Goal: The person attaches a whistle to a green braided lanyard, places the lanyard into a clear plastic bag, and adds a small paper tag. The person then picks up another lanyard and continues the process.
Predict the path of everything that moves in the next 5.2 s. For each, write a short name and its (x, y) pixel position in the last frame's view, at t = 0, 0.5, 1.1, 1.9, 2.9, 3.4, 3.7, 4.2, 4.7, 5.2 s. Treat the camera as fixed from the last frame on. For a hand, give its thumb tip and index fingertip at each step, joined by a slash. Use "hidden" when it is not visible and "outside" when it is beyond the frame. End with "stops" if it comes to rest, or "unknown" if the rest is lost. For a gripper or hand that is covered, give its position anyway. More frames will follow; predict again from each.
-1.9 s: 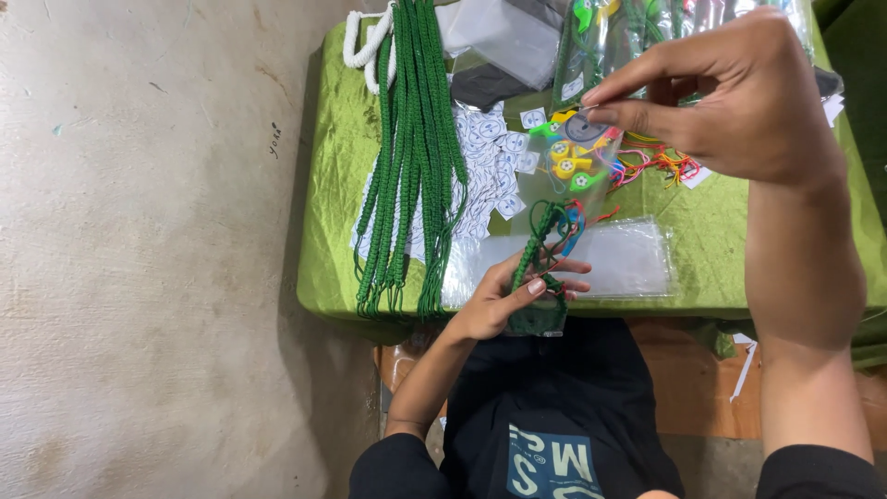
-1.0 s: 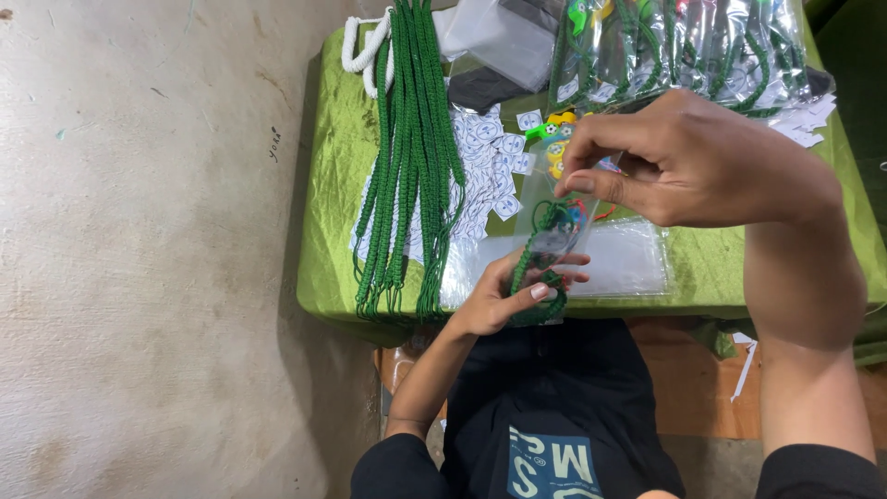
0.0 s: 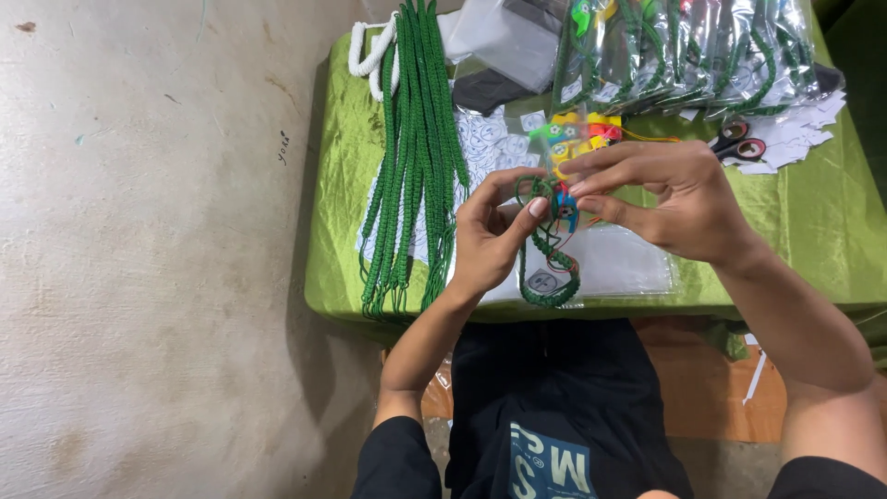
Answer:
clear plastic bag with green lanyard, blue whistle and tag: (552, 229) (555, 224) (557, 223) (560, 240) (547, 190) (570, 37) (586, 45) (575, 52) stops
left hand: (544, 208)/(542, 176) (509, 177)/(524, 167) (520, 194)/(490, 148) (529, 200)/(525, 202) (517, 131)/(515, 101) (547, 154)/(539, 105) (545, 161)/(542, 129) (530, 148)/(534, 136) (399, 100)/(385, 101) (387, 89)/(381, 77)
right hand: (588, 214)/(582, 197) (597, 181)/(599, 157) (598, 186)/(600, 157) (599, 202)/(602, 185) (540, 170)/(539, 102) outside (562, 15)/(588, 0) (564, 13)/outside (585, 59)/(589, 49) (597, 113)/(596, 109)

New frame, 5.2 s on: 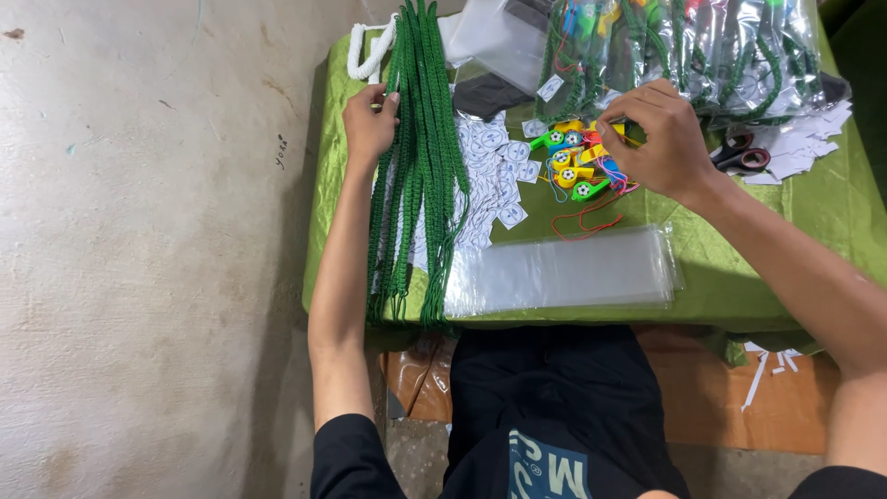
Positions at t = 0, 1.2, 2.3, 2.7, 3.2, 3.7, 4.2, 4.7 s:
green braided lanyard: (384, 166) (464, 254) (436, 279) (434, 277) (437, 279) (443, 278) (446, 282) (453, 283)
left hand: (393, 99)/(386, 86) (571, 300)/(569, 263) (572, 275)/(572, 265) (574, 274)/(572, 265) (566, 265)/(573, 261) (555, 263)/(577, 256) (553, 267)/(561, 262) (553, 273)/(565, 263)
right hand: (606, 128)/(605, 124) (626, 269)/(587, 251) (587, 265)/(577, 291) (581, 267)/(573, 291) (596, 265)/(580, 287) (599, 264)/(583, 284) (609, 264)/(594, 287) (614, 266)/(598, 291)

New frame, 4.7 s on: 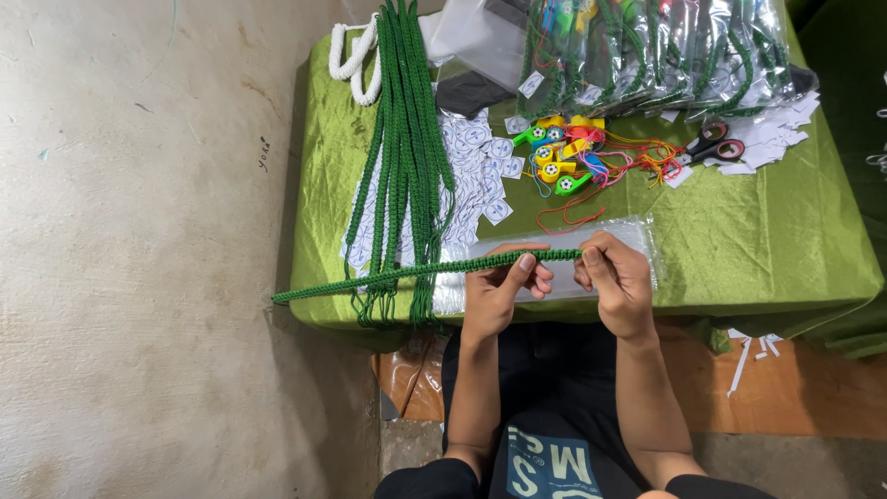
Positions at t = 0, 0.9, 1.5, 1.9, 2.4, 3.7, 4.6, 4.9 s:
green braided lanyard: (432, 269) (453, 276) (456, 279) (457, 278) (463, 284) (486, 278) stops
right hand: (589, 246)/(575, 272) (587, 249)/(582, 288) (588, 249)/(582, 288) (594, 247)/(583, 287) (631, 240)/(593, 285) (569, 255)/(563, 292) (593, 248)/(572, 282) (592, 254)/(569, 262)

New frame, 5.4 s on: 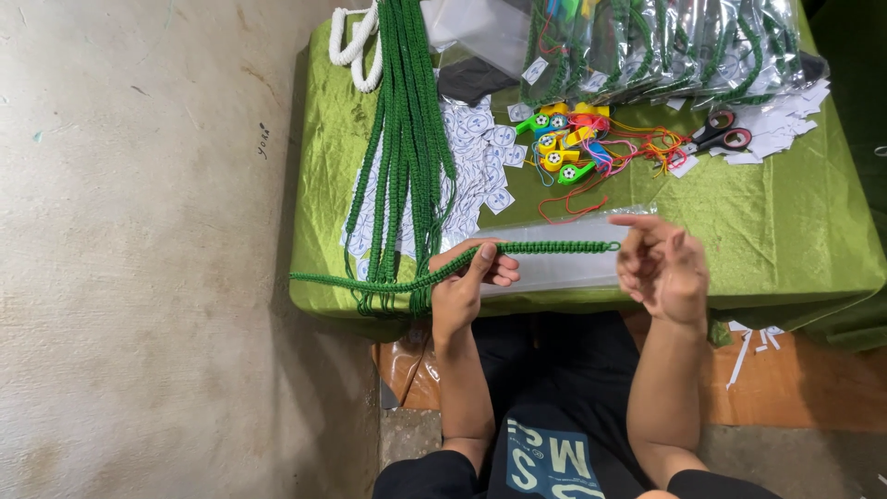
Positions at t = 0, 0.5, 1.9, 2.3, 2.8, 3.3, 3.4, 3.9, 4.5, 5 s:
green braided lanyard: (457, 263) (490, 265) (508, 257) (528, 257) (522, 255) (533, 254) (532, 254) (537, 249) stops
left hand: (491, 244)/(506, 242) (532, 252)/(542, 246) (527, 256)/(525, 248) (527, 249)/(543, 250) (519, 252)/(526, 248) (526, 254)/(526, 246) (526, 252)/(529, 246) (522, 245)/(528, 241) stops
right hand: (680, 228)/(614, 224) (585, 239)/(559, 247) (582, 247)/(557, 246) (583, 246)/(559, 249) (594, 244)/(557, 243) (590, 243)/(561, 241) (598, 239)/(563, 240) (594, 238)/(560, 236) (565, 240)/(559, 233) (597, 225)/(564, 232)

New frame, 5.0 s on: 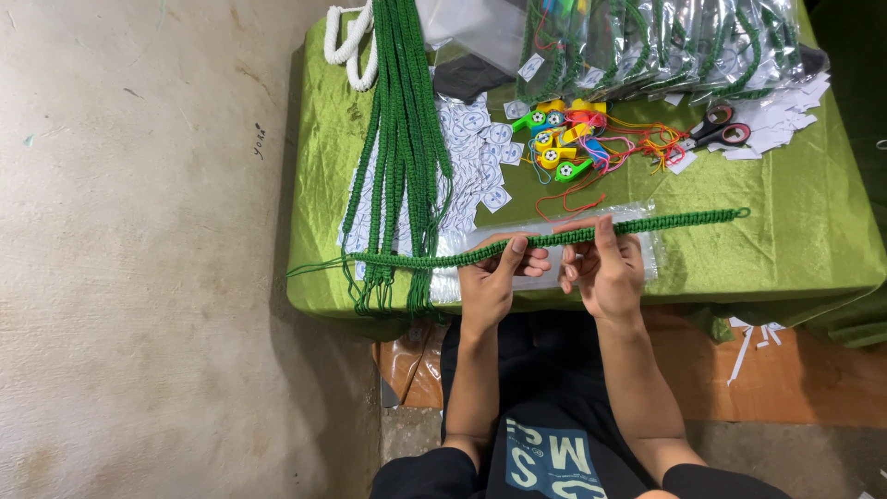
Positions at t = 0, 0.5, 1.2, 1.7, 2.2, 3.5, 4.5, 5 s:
green braided lanyard: (538, 241) (542, 241) (539, 244) (536, 243) (524, 238) (545, 244) (552, 240) (564, 232)
left hand: (519, 238)/(533, 234) (520, 237)/(534, 234) (527, 242)/(534, 237) (523, 243)/(529, 237) (504, 237)/(513, 233) (526, 242)/(532, 239) (527, 239)/(535, 232) (509, 230)/(525, 229)
right hand: (597, 220)/(564, 227) (570, 229)/(553, 232) (557, 237)/(554, 236) (557, 236)/(555, 233) (568, 228)/(555, 224) (578, 231)/(557, 230) (571, 230)/(556, 229) (599, 218)/(576, 220)

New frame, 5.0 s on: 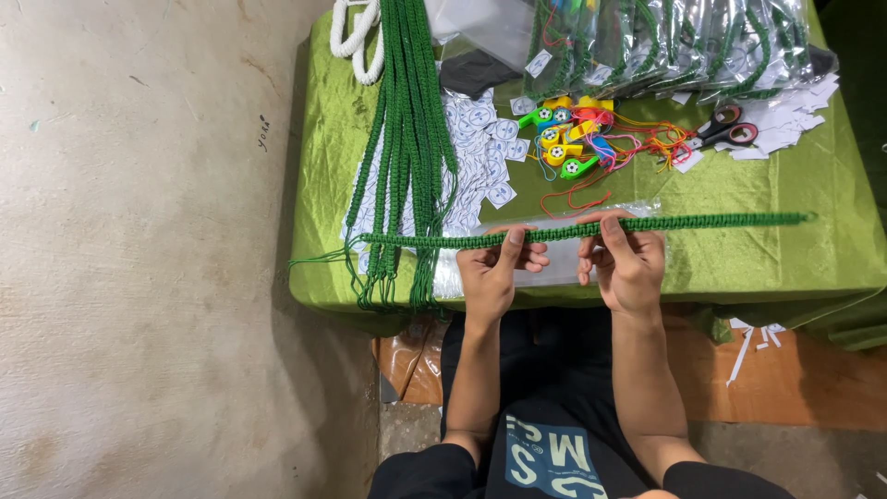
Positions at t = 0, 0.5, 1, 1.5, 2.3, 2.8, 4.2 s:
green braided lanyard: (571, 231) (553, 238) (556, 238) (575, 232) (591, 230) (627, 237) (637, 225)
left hand: (516, 228)/(532, 227) (532, 234)/(538, 227) (526, 234)/(535, 230) (492, 227)/(510, 224) (482, 224)/(500, 221) (521, 229)/(538, 229) (490, 242)/(492, 238)
right hand: (607, 218)/(583, 220) (579, 231)/(569, 228) (581, 232)/(572, 229) (597, 225)/(586, 224) (612, 221)/(603, 221) (574, 228)/(564, 228) (592, 243)/(586, 226)

